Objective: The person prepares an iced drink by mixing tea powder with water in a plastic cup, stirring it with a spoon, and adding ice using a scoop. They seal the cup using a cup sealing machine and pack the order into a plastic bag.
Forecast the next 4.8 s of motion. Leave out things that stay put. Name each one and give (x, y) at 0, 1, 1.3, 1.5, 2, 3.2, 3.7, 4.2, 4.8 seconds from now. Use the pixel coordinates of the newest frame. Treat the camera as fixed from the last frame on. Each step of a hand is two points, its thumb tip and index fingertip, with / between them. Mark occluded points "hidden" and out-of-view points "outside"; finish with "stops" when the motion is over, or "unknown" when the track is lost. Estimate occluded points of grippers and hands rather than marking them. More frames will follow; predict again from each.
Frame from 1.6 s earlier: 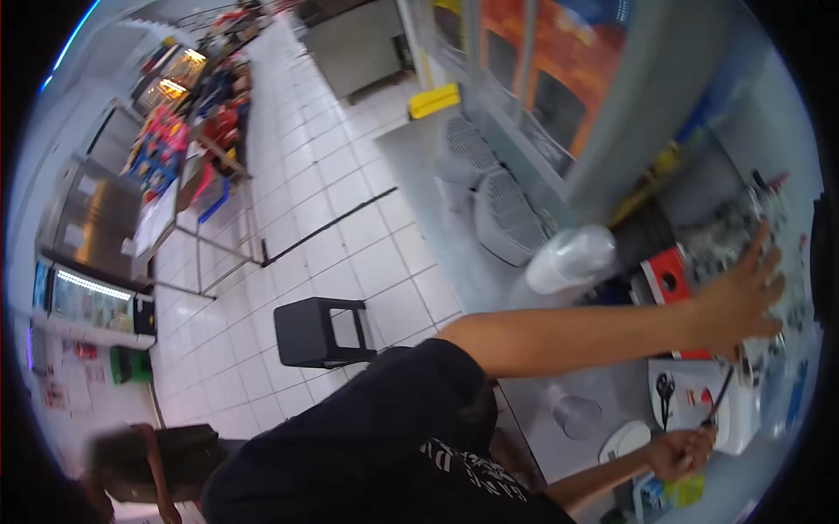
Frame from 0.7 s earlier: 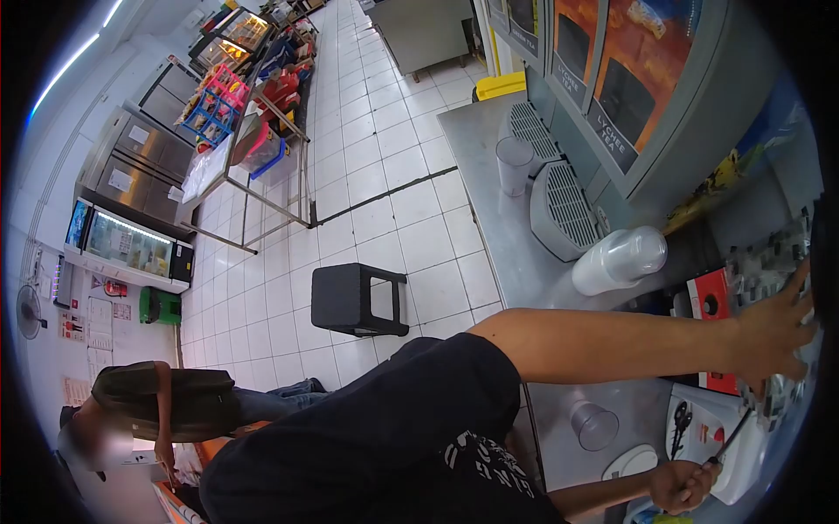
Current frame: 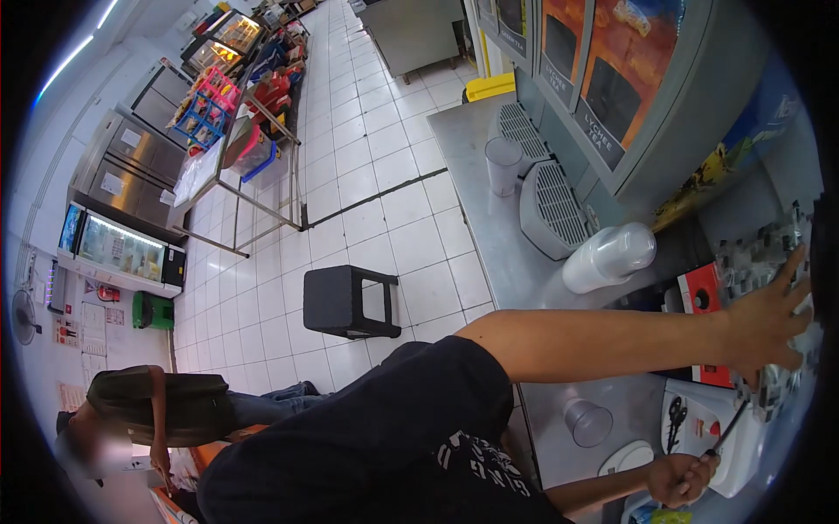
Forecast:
metal sliding tray of cup sealer: hidden hidden hidden hidden (670, 336) (636, 364) (636, 366) (637, 370) (632, 373)
sealed plastic cup of tea: hidden hidden hidden hidden hidden (668, 338) (681, 348) stops
left hand: (761, 388)/(790, 368) (742, 380)/(789, 369) (743, 385)/(789, 370) (745, 391)/(788, 375) (745, 399)/(790, 373) (688, 381)/(730, 383) (670, 368)/(686, 322) (674, 361)/(694, 318) (672, 365)/(693, 317)

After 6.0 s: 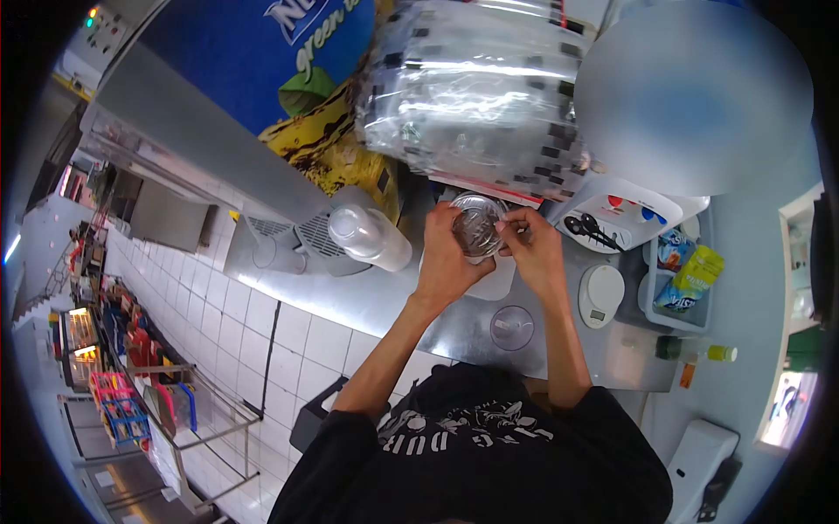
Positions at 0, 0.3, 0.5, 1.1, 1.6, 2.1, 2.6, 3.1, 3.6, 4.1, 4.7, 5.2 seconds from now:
sealed plastic cup of tea: (477, 228) (393, 301) (322, 367) (207, 429) (169, 418) (173, 448) (171, 484) outside outside outside (162, 511) (145, 480)
left hand: (489, 258)/(459, 208) (429, 329)/(346, 305) (350, 388)/(266, 378) (213, 430)/(183, 444) (168, 409)/(156, 430) (166, 441)/(164, 457) (163, 479)/(161, 487) (180, 521)/outside outside outside (162, 516)/(153, 506) (146, 486)/(140, 477)
right hand: (502, 225)/(504, 222) (413, 286)/(420, 281) (322, 360)/(327, 347) (193, 422)/(189, 408) (156, 409)/(155, 404) (171, 448)/(172, 454) (170, 483)/(170, 488) (184, 523)/outside outside outside (164, 515)/(158, 508) (152, 479)/(151, 475)

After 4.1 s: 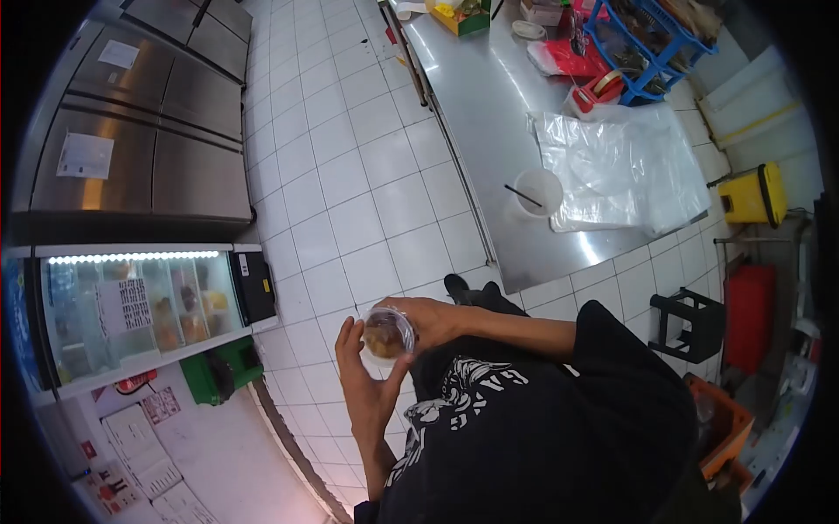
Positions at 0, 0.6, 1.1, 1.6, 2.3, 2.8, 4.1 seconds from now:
sealed plastic cup of tea: (387, 335) (322, 190) (406, 73) (479, 55) (485, 52) stops
large clear plastic bag: hidden hidden (587, 113) (597, 127) (605, 133) outside outside
left hand: (408, 358)/(357, 323) (307, 206)/(313, 147) (386, 81)/(415, 46) (465, 57)/(500, 37) (405, 4)/(411, 3) outside outside
right hand: (405, 366)/(376, 323) (313, 208)/(314, 165) (457, 98)/(477, 94) (570, 127)/(581, 154) (658, 115)/(660, 140) unknown

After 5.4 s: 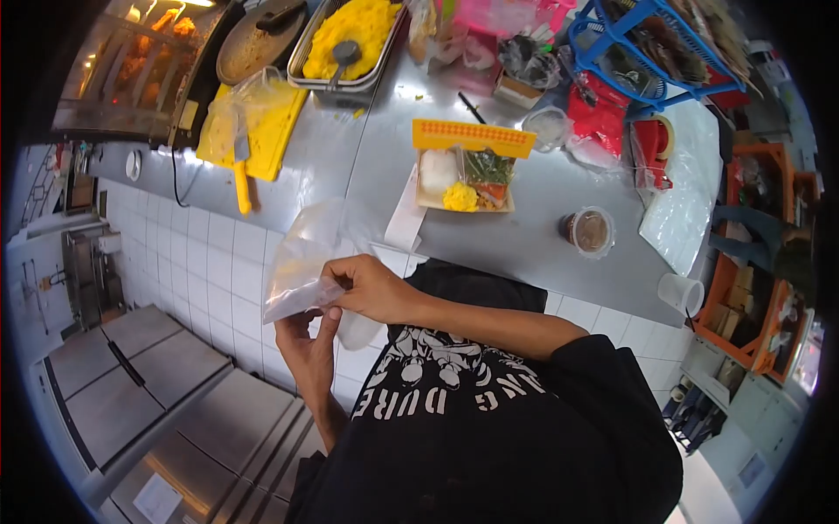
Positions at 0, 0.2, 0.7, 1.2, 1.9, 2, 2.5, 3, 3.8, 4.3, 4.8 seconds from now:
large clear plastic bag: (319, 266) (320, 271) (326, 251) (297, 220) (288, 222) (317, 225) (247, 224) (292, 238) (313, 228) (322, 202) (394, 221)
small clear plastic bag: hidden hidden hidden hidden hidden hidden (633, 146) (587, 153) (647, 146) (613, 128) (489, 235)
left hand: (333, 304)/(311, 287) (321, 307)/(298, 281) (285, 294)/(291, 290) (247, 255)/(233, 234) (285, 268)/(283, 207) (271, 268)/(290, 212) (224, 285)/(177, 225) (262, 282)/(240, 211) (269, 272)/(252, 204) (303, 272)/(247, 190) (497, 374)/(583, 325)
right hand: (327, 297)/(317, 283) (318, 301)/(313, 290) (381, 231)/(386, 201) (412, 211)/(409, 158) (378, 219)/(352, 188) (412, 180)/(385, 148) (592, 141)/(586, 136) (596, 163)/(596, 159) (691, 135)/(684, 141) (689, 258)/(645, 226) (447, 280)/(441, 237)

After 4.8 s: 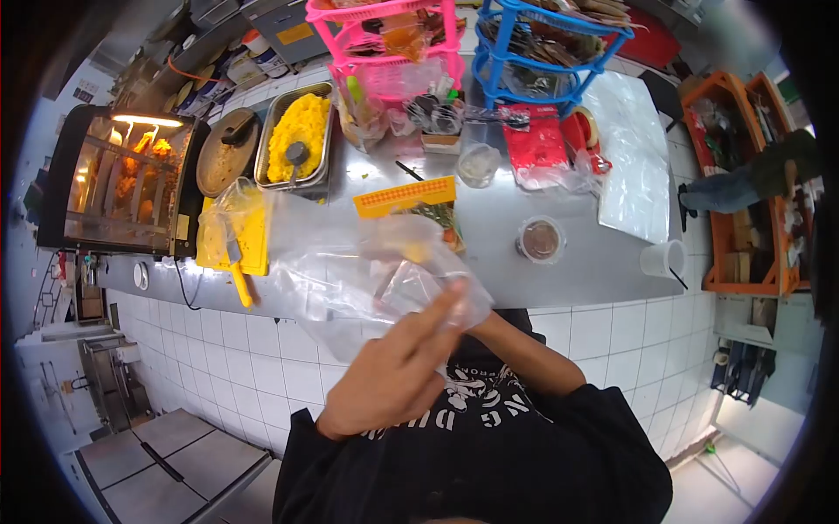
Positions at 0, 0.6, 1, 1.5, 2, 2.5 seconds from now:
large clear plastic bag: (367, 286) (589, 354) (556, 244) (607, 198) (605, 186) (605, 186)
left hand: (430, 371)/(464, 305) (640, 414)/(691, 396) (692, 335)/(745, 291) (745, 235)/(748, 211) (772, 280)/(771, 271) (715, 224)/(707, 214)
right hand: (395, 314)/(382, 282) (643, 374)/(666, 342) (706, 447)/(712, 432) (640, 425)/(637, 426) (673, 388)/(669, 389) (731, 220)/(728, 221)

